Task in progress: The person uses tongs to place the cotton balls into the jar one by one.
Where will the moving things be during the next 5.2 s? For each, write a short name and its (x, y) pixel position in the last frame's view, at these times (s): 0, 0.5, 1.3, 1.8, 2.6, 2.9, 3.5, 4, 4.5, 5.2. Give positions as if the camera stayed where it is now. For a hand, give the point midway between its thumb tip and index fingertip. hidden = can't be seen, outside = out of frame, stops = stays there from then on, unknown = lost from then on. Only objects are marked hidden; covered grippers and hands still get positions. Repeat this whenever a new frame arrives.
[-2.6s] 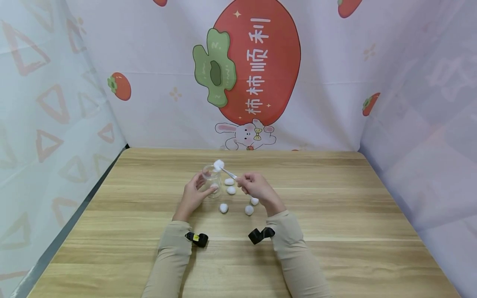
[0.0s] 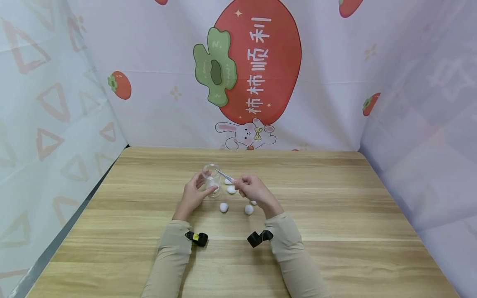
metal tweezers: (228, 177) (232, 179) (242, 182) (247, 183) (263, 183) (267, 186) (268, 190) (270, 193) (274, 197) (273, 202)
right hand: (234, 187) (238, 190) (248, 192) (254, 194) (268, 192) (271, 194) (273, 198) (277, 201) (281, 205) (280, 208)

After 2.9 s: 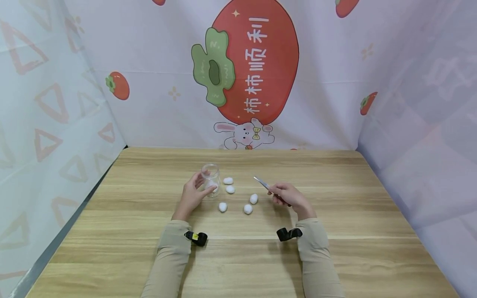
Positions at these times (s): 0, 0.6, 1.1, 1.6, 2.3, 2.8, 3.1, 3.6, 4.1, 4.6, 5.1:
metal tweezers: (265, 185) (266, 189) (269, 192) (273, 196) (271, 201) (269, 202) (268, 202) (266, 202) (264, 202) (265, 200) (266, 198)
right hand: (270, 193) (272, 197) (275, 200) (280, 204) (279, 207) (277, 208) (277, 209) (274, 209) (272, 208) stops

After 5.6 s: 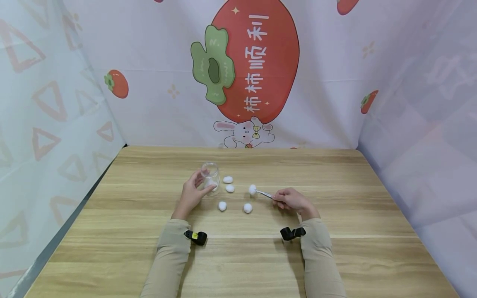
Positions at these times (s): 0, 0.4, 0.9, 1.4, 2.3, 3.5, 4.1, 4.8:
metal tweezers: (267, 195) (268, 192) (267, 191) (265, 187) (259, 183) (248, 178) (244, 176) (238, 174)
white cotton ball: (253, 190) (253, 185) (253, 184) (251, 180) (244, 176) (232, 171) (228, 169) (223, 167)
right hand: (274, 202) (275, 200) (274, 199) (272, 196) (266, 190) (256, 185) (252, 183) (246, 181)

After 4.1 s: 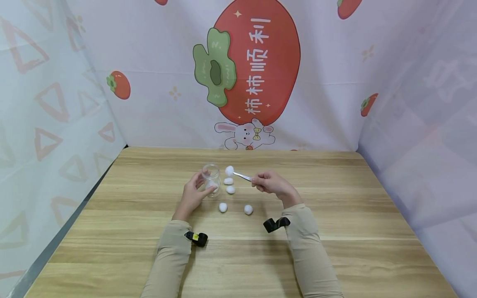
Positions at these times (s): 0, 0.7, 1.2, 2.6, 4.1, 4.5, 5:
metal tweezers: (245, 177) (239, 175) (234, 175) (228, 174) (230, 174) (234, 177) (239, 179)
white cotton ball: (230, 171) (224, 169) (218, 169) (213, 168) hidden hidden hidden
right hand: (253, 184) (247, 183) (242, 182) (236, 181) (238, 182) (242, 185) (247, 187)

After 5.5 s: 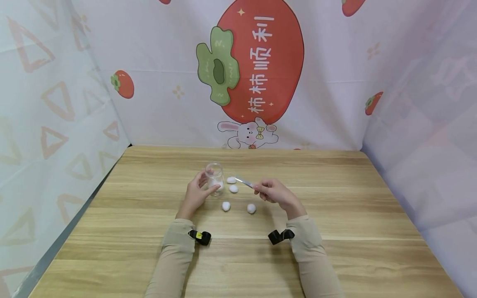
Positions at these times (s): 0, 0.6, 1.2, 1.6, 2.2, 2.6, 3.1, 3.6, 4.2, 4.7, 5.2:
metal tweezers: (247, 183) (254, 187) (262, 190) (264, 193) (267, 200) (265, 197) (269, 205) (269, 210) (266, 211) (263, 210) (260, 209)
right hand: (255, 191) (262, 195) (269, 198) (272, 201) (276, 206) (274, 204) (279, 211) (279, 217) (276, 219) (271, 216) (267, 214)

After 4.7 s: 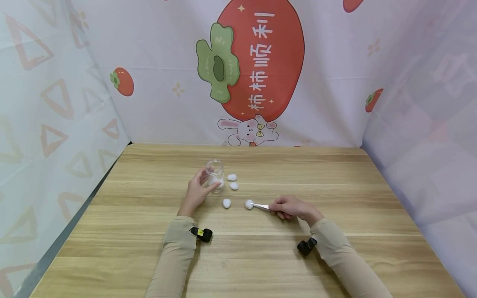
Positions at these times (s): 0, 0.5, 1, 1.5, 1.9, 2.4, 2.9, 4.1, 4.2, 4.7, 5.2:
metal tweezers: (264, 207) (260, 207) (259, 207) (259, 206) (259, 204) (257, 200) (254, 195) (251, 186) (251, 187) (249, 182) (244, 177)
white cotton ball: (249, 204) (246, 203) (245, 204) (245, 203) (245, 200) (243, 195) (239, 190) (237, 179) (237, 179) (235, 175) (230, 169)
right hand: (272, 213) (268, 211) (267, 212) (267, 212) (267, 210) (266, 206) (262, 202) (258, 194) (259, 193) (256, 189) (252, 184)

